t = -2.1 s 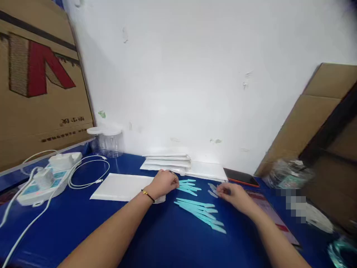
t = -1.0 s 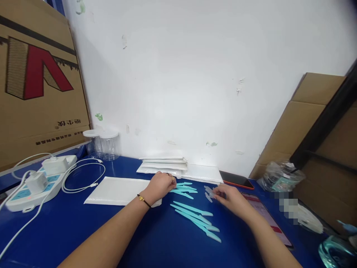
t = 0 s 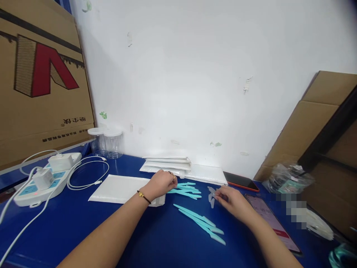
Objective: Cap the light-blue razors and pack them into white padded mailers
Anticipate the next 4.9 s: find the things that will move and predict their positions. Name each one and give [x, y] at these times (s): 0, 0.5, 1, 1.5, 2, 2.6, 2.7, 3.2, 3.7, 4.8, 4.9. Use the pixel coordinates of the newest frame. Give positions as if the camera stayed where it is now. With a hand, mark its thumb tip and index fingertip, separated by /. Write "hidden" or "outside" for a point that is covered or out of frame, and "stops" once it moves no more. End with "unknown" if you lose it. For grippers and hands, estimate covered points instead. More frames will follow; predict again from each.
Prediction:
light-blue razor: [205, 229] [205, 229] [205, 229] [205, 229] [205, 229] [204, 214] [201, 211] [188, 196] hidden hidden hidden
light-blue razor: hidden hidden hidden hidden hidden hidden hidden hidden [191, 207] [202, 216] [203, 217]
left hand: [175, 185]/[175, 188] [190, 216]/[188, 211] [180, 191]/[179, 188] [191, 215]/[189, 210] [191, 202]/[190, 203] [195, 220]/[192, 209] [193, 217]/[192, 211] [185, 195]/[184, 197] [157, 206]/[164, 175] [195, 218]/[195, 212] [195, 218]/[195, 213]
right hand: [216, 196]/[217, 200] [211, 222]/[212, 220] [217, 200]/[218, 201] [216, 226]/[216, 223] [212, 210]/[211, 202] [213, 217]/[211, 213] [212, 215]/[211, 214] [220, 199]/[221, 202] [224, 195]/[219, 197] [228, 209]/[222, 206] [226, 212]/[221, 209]

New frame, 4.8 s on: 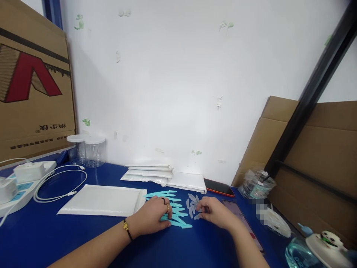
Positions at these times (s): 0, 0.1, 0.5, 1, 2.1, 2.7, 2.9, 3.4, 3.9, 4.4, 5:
light-blue razor: [177, 223] [178, 224] [176, 224] [176, 225] [170, 233] stops
left hand: [171, 226]/[171, 220] [171, 226]/[172, 221] [170, 220]/[168, 225] [170, 224]/[168, 226] [164, 222]/[166, 221] [170, 223]/[169, 219] [165, 219]/[165, 217] [164, 216]/[165, 221] [166, 220]/[166, 223] [164, 215]/[161, 223] [164, 213]/[165, 211]
right hand: [204, 215]/[198, 213] [202, 218]/[197, 216] [202, 230]/[199, 229] [196, 231]/[194, 230] [194, 224]/[192, 223] [193, 216]/[192, 219] [204, 211]/[202, 212] [199, 211]/[197, 214] [199, 214]/[196, 218] [197, 219]/[194, 222] [204, 208]/[200, 212]

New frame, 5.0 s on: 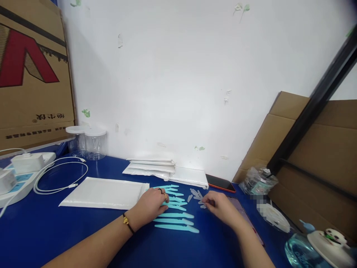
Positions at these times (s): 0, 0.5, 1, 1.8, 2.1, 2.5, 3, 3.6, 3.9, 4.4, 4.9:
light-blue razor: hidden hidden hidden [176, 202] [179, 206] [179, 211] [174, 211] stops
left hand: [167, 208]/[168, 205] [165, 208]/[165, 209] [170, 211]/[170, 213] [166, 201]/[164, 206] [167, 202]/[165, 208] [169, 207]/[169, 210] [165, 201]/[165, 205] [168, 205]/[172, 205] [169, 205]/[173, 206] [169, 202]/[173, 200] [168, 201]/[169, 206]
right hand: [207, 204]/[203, 207] [202, 213]/[201, 211] [187, 216]/[189, 216] [201, 205]/[199, 208] [194, 207]/[192, 210] [190, 206]/[187, 208] [196, 205]/[192, 203] [198, 207]/[193, 203] [193, 208]/[190, 203] [209, 194]/[205, 193] [198, 200]/[195, 204]

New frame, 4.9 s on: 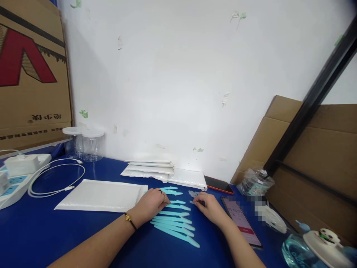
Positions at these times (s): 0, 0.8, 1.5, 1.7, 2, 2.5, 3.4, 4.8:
light-blue razor: hidden hidden hidden hidden hidden [172, 194] [175, 199] [172, 204]
left hand: [166, 203]/[168, 208] [165, 201]/[170, 200] [166, 201]/[170, 200] [166, 201]/[169, 200] [166, 201]/[169, 199] [162, 196]/[164, 197] [163, 195]/[163, 200] [162, 200]/[167, 204]
right hand: [197, 202]/[193, 205] [192, 205]/[189, 204] [192, 205]/[190, 205] [188, 206]/[187, 206] [188, 202]/[186, 202] [195, 197]/[192, 198] [191, 203]/[189, 202] [183, 206]/[179, 206]

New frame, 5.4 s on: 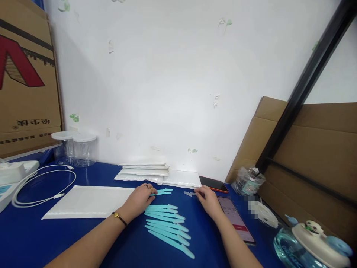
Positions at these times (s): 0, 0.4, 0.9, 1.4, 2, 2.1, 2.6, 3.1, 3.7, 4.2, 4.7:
bunch of light-blue razors: hidden hidden hidden hidden hidden hidden hidden hidden [171, 227] [179, 234] [181, 216]
light-blue razor: [162, 194] [163, 201] [165, 201] [167, 203] [166, 204] [166, 204] [166, 204] [166, 204] hidden hidden hidden
light-blue razor: [165, 190] [165, 190] [165, 190] [165, 190] [164, 190] [165, 192] [170, 198] [170, 199] [170, 200] hidden hidden
left hand: [154, 196]/[158, 196] [156, 198]/[156, 201] [156, 201]/[158, 202] [158, 202]/[160, 203] [156, 193]/[157, 192] [156, 193]/[158, 193] [160, 196]/[162, 197] [158, 200]/[159, 202] [167, 206]/[166, 188] [171, 250]/[177, 216] [172, 230]/[173, 219]
right hand: [198, 192]/[194, 192] [186, 201]/[182, 203] [184, 202]/[181, 203] [176, 206]/[175, 206] [197, 197]/[193, 195] [193, 198]/[190, 199] [182, 201]/[178, 200] [185, 203]/[183, 205] [186, 199]/[184, 198] [194, 197]/[192, 194] [192, 196]/[188, 196]

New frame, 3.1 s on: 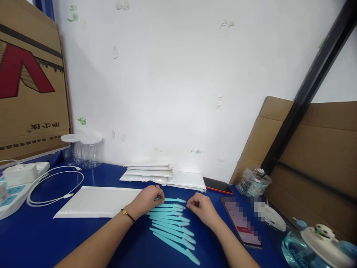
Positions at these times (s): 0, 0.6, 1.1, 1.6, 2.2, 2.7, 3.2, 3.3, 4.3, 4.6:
white padded mailer: [101, 203] [101, 203] [101, 203] [101, 203] [101, 203] [101, 203] [101, 203] [111, 206] [150, 206] [155, 199]
bunch of light-blue razors: hidden [175, 228] [183, 234] [185, 217] [185, 205] [179, 221] [195, 210] [195, 208] [190, 181] [185, 173]
left hand: [162, 201]/[163, 202] [171, 206]/[169, 188] [176, 251]/[181, 217] [176, 231]/[177, 220] [189, 210]/[189, 198] [195, 240]/[182, 237] [122, 248]/[141, 194] [105, 239]/[129, 187] [152, 224]/[159, 187] [165, 209]/[167, 181]
right hand: [189, 204]/[187, 206] [190, 200]/[188, 199] [198, 198]/[195, 195] [195, 197]/[192, 197] [187, 184]/[179, 178] [191, 218]/[180, 184] [189, 192]/[191, 199] [190, 191]/[191, 193] [188, 162]/[186, 163] [179, 158]/[177, 159]

